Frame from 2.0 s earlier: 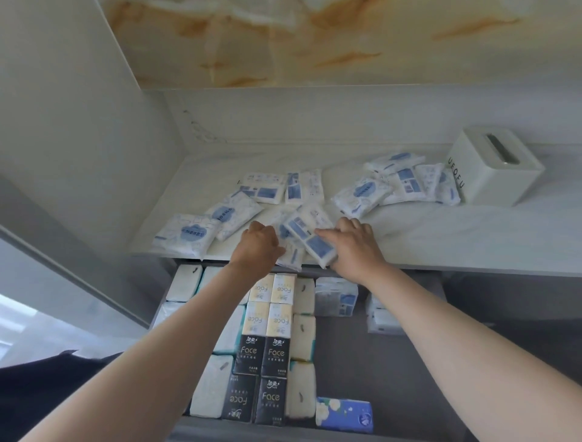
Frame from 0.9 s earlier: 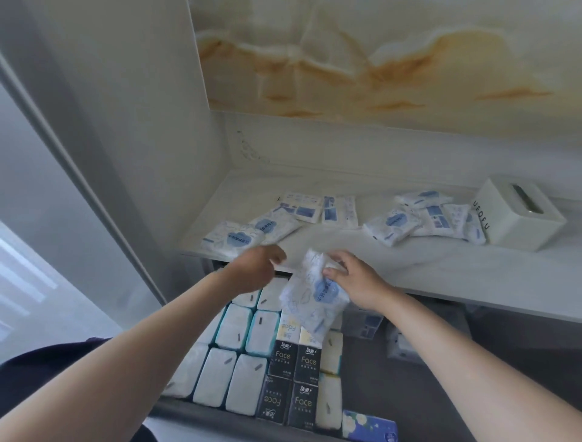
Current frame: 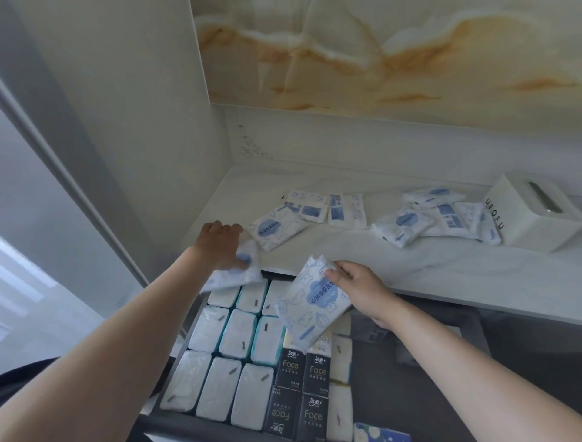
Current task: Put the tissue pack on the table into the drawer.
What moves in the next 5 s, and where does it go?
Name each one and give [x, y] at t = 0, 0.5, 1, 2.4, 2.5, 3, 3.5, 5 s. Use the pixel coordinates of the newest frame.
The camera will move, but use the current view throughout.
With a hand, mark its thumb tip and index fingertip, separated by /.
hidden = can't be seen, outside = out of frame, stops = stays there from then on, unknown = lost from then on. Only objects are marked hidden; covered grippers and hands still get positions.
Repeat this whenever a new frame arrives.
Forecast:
white and blue tissue pack: [313, 301] [330, 283] [397, 330] [379, 335] [379, 335] [381, 332] [383, 333] hidden
white and blue tissue pack: [235, 269] [294, 272] [376, 309] hidden hidden hidden hidden hidden
white and blue tissue pack: [402, 226] [402, 226] [402, 226] [402, 226] [402, 226] [402, 226] [402, 226] [405, 243]
white and blue tissue pack: [446, 221] [446, 221] [446, 221] [446, 221] [446, 221] [446, 221] [446, 221] [454, 206]
left hand: [250, 259]/[239, 233] [309, 252]/[307, 238] [397, 334]/[389, 298] [362, 337]/[372, 302] [365, 339]/[373, 303] [369, 341]/[381, 305] [370, 341]/[382, 301] [399, 244]/[402, 233]
right hand: [327, 270]/[320, 275] [342, 255]/[341, 248] [401, 345]/[398, 277] [393, 355]/[402, 324] [386, 354]/[387, 322] [386, 340]/[383, 327] [391, 341]/[393, 315] [466, 204]/[463, 198]

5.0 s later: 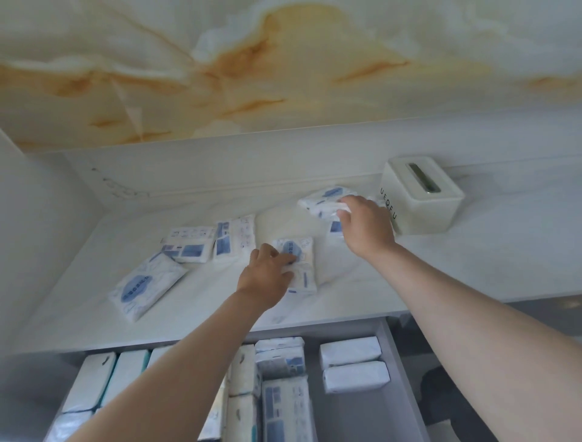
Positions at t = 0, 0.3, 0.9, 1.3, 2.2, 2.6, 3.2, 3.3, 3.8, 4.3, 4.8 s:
white and blue tissue pack: [295, 264] [296, 287] [286, 301] [272, 349] [294, 385] [291, 386] hidden hidden hidden hidden hidden
white and blue tissue pack: [335, 211] [300, 249] [285, 281] [285, 329] [292, 407] [287, 404] hidden hidden hidden hidden hidden
left hand: [288, 267]/[292, 252] [248, 256]/[260, 243] [273, 277]/[256, 248] [279, 329]/[272, 266] [271, 407]/[287, 370] [269, 401]/[287, 365] [280, 417]/[284, 361] [284, 418]/[287, 364] [281, 406]/[282, 346] [281, 396]/[282, 344] [284, 410]/[282, 350]
right hand: [343, 208]/[342, 201] [317, 223]/[312, 223] [288, 278]/[313, 244] [284, 326]/[285, 288] outside [293, 431]/[293, 440] [324, 390]/[320, 364] [308, 414]/[301, 359] [300, 408]/[302, 369] [295, 396]/[301, 378] [289, 403]/[302, 370]

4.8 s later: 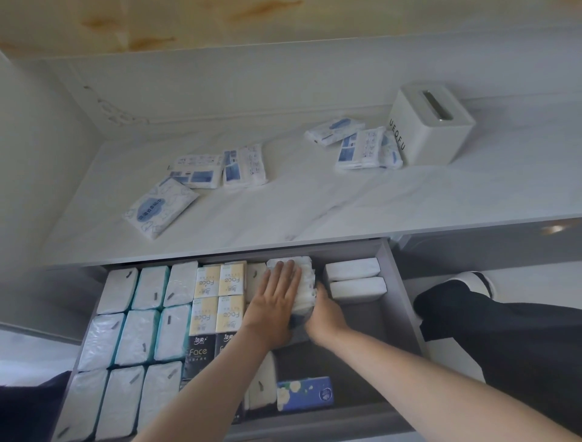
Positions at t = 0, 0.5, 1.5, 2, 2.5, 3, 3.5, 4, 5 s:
white and blue tissue pack: [360, 149] [360, 149] [360, 149] [360, 149] [360, 149] [358, 148] [324, 155] [304, 173] [309, 176]
white and blue tissue pack: [390, 152] [390, 152] [390, 152] [390, 152] [390, 152] [388, 141] [355, 152] [336, 163] [336, 163]
white and blue tissue pack: [334, 130] [334, 130] [334, 130] [334, 130] [334, 130] [334, 130] [334, 130] [322, 131] [330, 126]
left hand: [295, 314]/[294, 265] [296, 312]/[296, 266] [290, 302]/[286, 261] [299, 290]/[304, 258] [341, 184]/[347, 165] [350, 183]/[351, 144] [316, 165]/[319, 149] [315, 203]/[313, 166] [280, 172]/[281, 162]
right hand: [299, 308]/[309, 284] [304, 313]/[312, 268] [308, 305]/[311, 256] [312, 301]/[308, 260] [378, 184]/[369, 171] [382, 175]/[368, 146] [348, 179]/[340, 162] [338, 160]/[332, 144] [355, 140]/[340, 124]

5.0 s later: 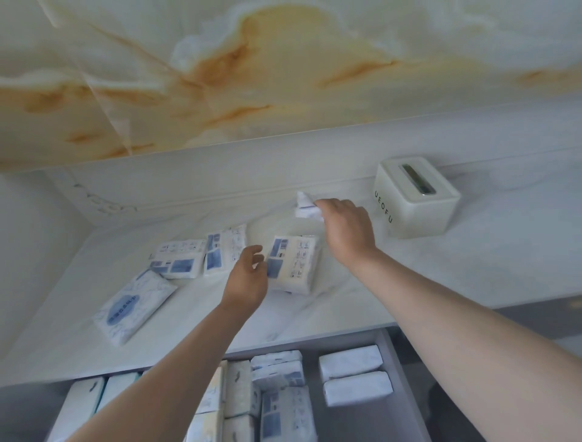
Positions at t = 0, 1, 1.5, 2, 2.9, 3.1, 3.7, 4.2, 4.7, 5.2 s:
white and blue tissue pack: [291, 262] [277, 335] outside hidden hidden hidden hidden hidden hidden hidden
white and blue tissue pack: [296, 288] [275, 375] hidden hidden hidden hidden hidden hidden hidden hidden
white and blue tissue pack: [310, 208] [271, 310] [304, 440] outside outside outside outside outside outside outside
left hand: [259, 260]/[261, 247] [265, 329]/[260, 303] outside/[285, 383] outside [277, 423]/[291, 376] [273, 417]/[283, 386] outside/[277, 391] outside/[281, 390] outside/[268, 384] [173, 335]/[175, 301]
right hand: [336, 222]/[319, 206] [280, 320]/[280, 285] outside/[303, 401] outside/[363, 406] outside/[294, 429] outside/[274, 441] outside outside/[305, 380] [305, 406]/[295, 369] [225, 322]/[212, 309]

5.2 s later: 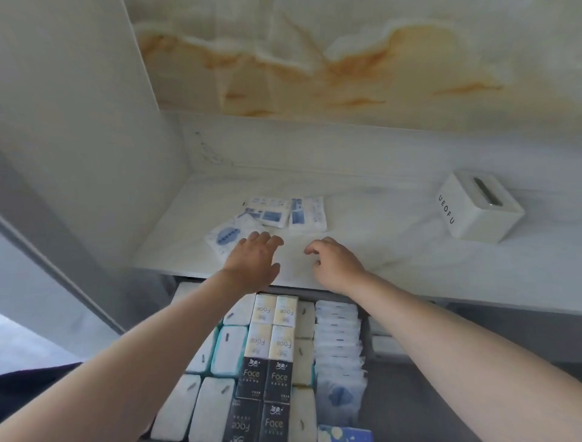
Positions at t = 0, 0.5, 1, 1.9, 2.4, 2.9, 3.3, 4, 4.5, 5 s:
white and blue tissue pack: [234, 236] [241, 238] [230, 236] [264, 230] [262, 233] [281, 249] [307, 274] [367, 347] [402, 392] [349, 390]
white and blue tissue pack: [266, 211] [265, 211] [271, 246] [281, 234] [281, 233] [298, 245] hidden hidden hidden hidden
white and blue tissue pack: [307, 213] [307, 213] [307, 213] [308, 223] [309, 229] [326, 265] [334, 284] [389, 347] [418, 396] [356, 401]
left hand: [279, 259]/[282, 236] [240, 245]/[226, 209] [218, 232]/[212, 227] [262, 225]/[248, 220] [253, 216]/[245, 205] [269, 239]/[267, 223] [307, 269]/[307, 254] [377, 350]/[376, 319] [352, 392]/[363, 331] [342, 369]/[354, 316]
right hand: [319, 261]/[306, 250] [275, 239]/[270, 207] [272, 290]/[267, 249] [271, 208]/[280, 195] [304, 259]/[305, 234] [345, 285]/[327, 275] [357, 279]/[343, 273] [393, 363]/[379, 310] [426, 402]/[405, 362] [367, 403]/[357, 376]

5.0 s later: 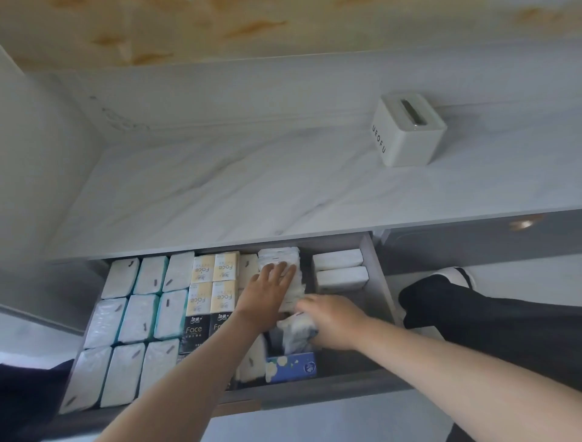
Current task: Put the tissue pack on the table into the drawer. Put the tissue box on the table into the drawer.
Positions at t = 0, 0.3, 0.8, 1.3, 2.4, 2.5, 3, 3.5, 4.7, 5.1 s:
white and blue tissue pack: [299, 335] [283, 342] [294, 337] [296, 343] [290, 345] [290, 345] [290, 345] [290, 345] hidden hidden
cream UEOFU tissue box: [408, 129] [408, 129] [408, 129] [408, 129] [408, 129] [408, 129] [408, 129] [408, 129] [373, 152] [350, 173]
left hand: [288, 311]/[292, 261] [289, 314]/[290, 270] [288, 341]/[286, 285] [297, 336]/[289, 286] [280, 286]/[273, 258] [279, 281]/[270, 253] [281, 310]/[277, 280] [310, 250]/[310, 226] [374, 143]/[372, 122] [347, 160]/[342, 157]
right hand: [308, 335]/[298, 314] [290, 346]/[283, 313] [308, 347]/[297, 338] [321, 352]/[289, 340] [288, 290]/[285, 255] [285, 291]/[286, 255] [281, 302]/[298, 275] [333, 250]/[327, 241] [389, 142]/[377, 127] [363, 167]/[365, 148]

